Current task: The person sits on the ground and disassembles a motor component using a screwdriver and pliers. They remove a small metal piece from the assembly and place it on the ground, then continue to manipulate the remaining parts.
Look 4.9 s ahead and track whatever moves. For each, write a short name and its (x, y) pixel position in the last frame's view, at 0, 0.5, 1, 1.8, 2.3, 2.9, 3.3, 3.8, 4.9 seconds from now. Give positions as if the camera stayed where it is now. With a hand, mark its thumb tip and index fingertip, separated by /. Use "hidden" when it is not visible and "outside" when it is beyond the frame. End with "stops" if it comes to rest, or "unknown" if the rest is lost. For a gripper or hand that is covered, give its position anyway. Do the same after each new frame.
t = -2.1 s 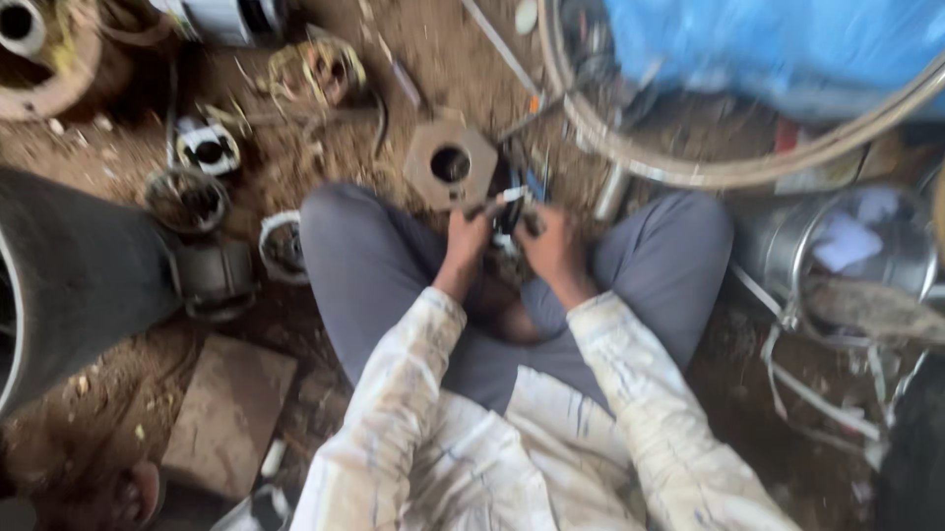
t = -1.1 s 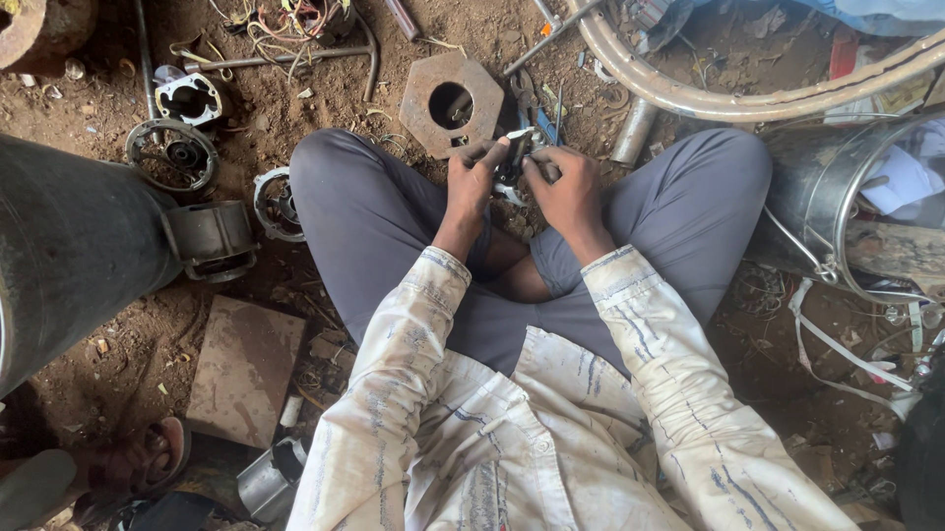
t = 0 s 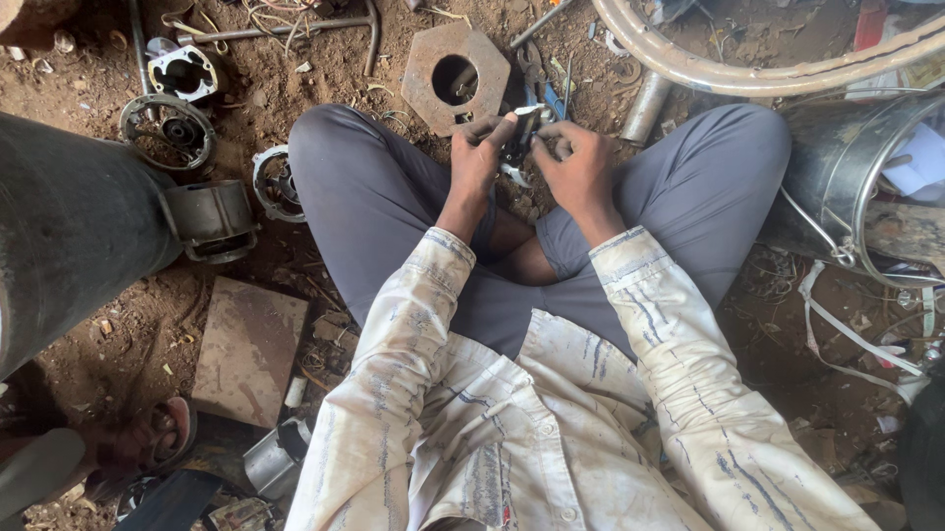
left hand: (512, 117)/(518, 131) (513, 118)/(519, 133) (509, 117)/(519, 131) (511, 116)/(524, 116) (512, 115)/(524, 109) (510, 115)/(521, 105) (520, 122)/(526, 109) (528, 127)/(532, 116) (524, 127)/(529, 123)
right hand: (535, 141)/(542, 135) (536, 138)/(541, 134) (534, 137)/(542, 132) (529, 136)/(538, 126) (530, 135)/(537, 127) (537, 148)/(532, 154) (524, 156)/(530, 156) (526, 158)/(529, 157) (526, 163)/(522, 159)

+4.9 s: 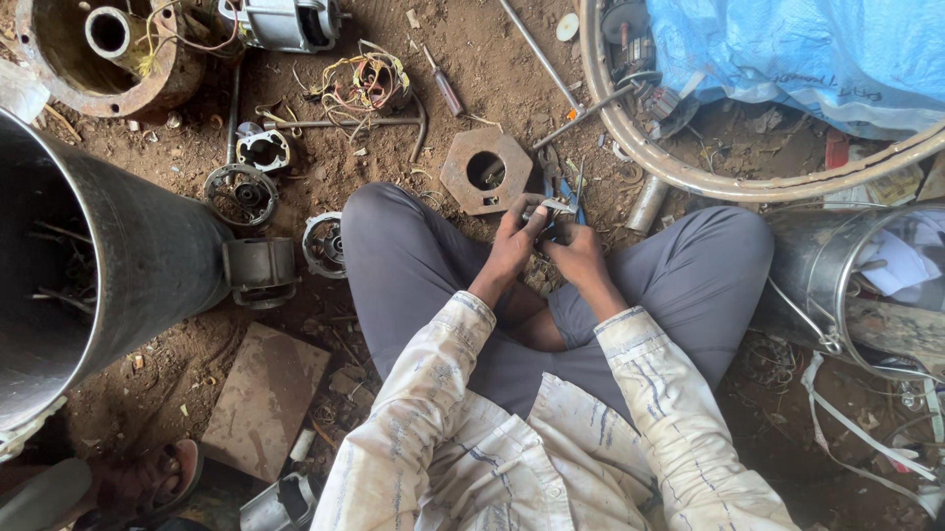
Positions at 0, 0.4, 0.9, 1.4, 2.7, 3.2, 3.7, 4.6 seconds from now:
silver motor end bracket: (549, 215) (540, 209) (544, 206) (546, 209) (556, 219) (560, 225) (549, 211) (524, 181)
left hand: (544, 209)/(548, 206) (531, 202)/(538, 196) (537, 200)/(541, 193) (533, 198)/(542, 193) (544, 204)/(556, 198) (546, 206)/(554, 200) (537, 194)/(541, 184) (536, 205)/(506, 164)
right hand: (544, 241)/(541, 237) (559, 232)/(551, 236) (542, 231)/(544, 233) (573, 224)/(565, 226) (570, 218)/(573, 225) (578, 217)/(578, 224) (574, 209)/(570, 220) (590, 207)/(592, 216)

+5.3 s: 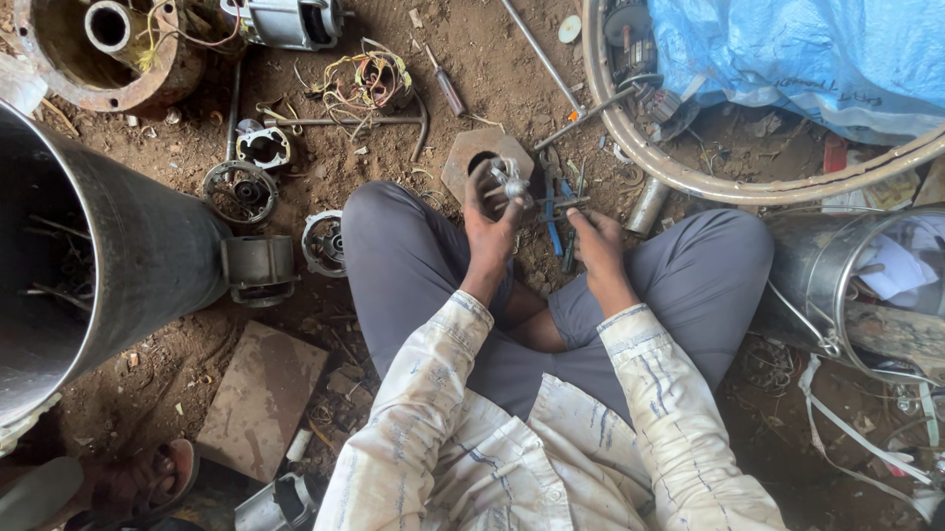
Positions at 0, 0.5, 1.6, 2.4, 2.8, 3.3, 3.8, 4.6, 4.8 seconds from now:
silver motor end bracket: (505, 183) (485, 145) stops
thin metal shaft: (564, 204) (561, 201) (553, 205) (561, 206) (557, 212) (556, 211) (550, 228) (560, 222) (558, 215)
small dark metal fitting: hidden (534, 202) (529, 211) (535, 214) hidden hidden hidden (527, 227) (521, 223)
left hand: (521, 199)/(488, 158) (510, 190)/(502, 173) (544, 210)/(545, 200) (548, 209)/(551, 202) (544, 211)/(547, 205) (543, 218)/(545, 202) (548, 233)/(546, 221) (557, 225)/(556, 218) (553, 221)/(550, 214)
right hand: (572, 211)/(569, 221) (562, 213)/(556, 217) (565, 209)/(564, 199) (556, 217)/(574, 210) (553, 217)/(571, 216) (556, 218)/(568, 214) (553, 236)/(561, 232) (574, 223)/(571, 232) (578, 217)/(574, 227)

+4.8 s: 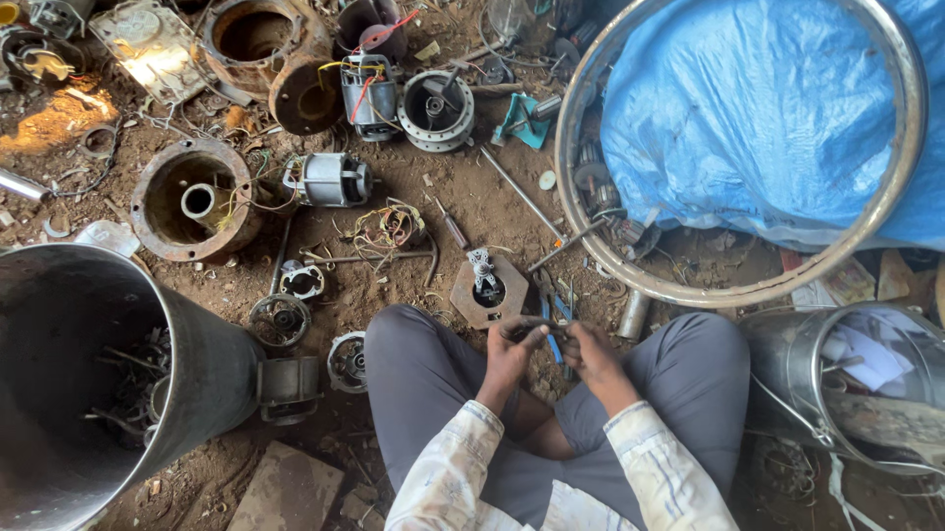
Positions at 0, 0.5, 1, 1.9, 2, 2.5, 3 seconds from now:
left hand: (547, 329)/(544, 323) (536, 315)/(532, 311) (526, 306)/(526, 310) (536, 314)/(531, 309) (534, 314)/(530, 309) (529, 312)/(525, 307) (509, 305)/(514, 305)
right hand: (572, 326)/(570, 335) (564, 322)/(565, 331) (550, 324)/(553, 314) (550, 325)/(556, 313) (549, 326)/(554, 316) (560, 323)/(564, 321) (568, 318)/(566, 318)

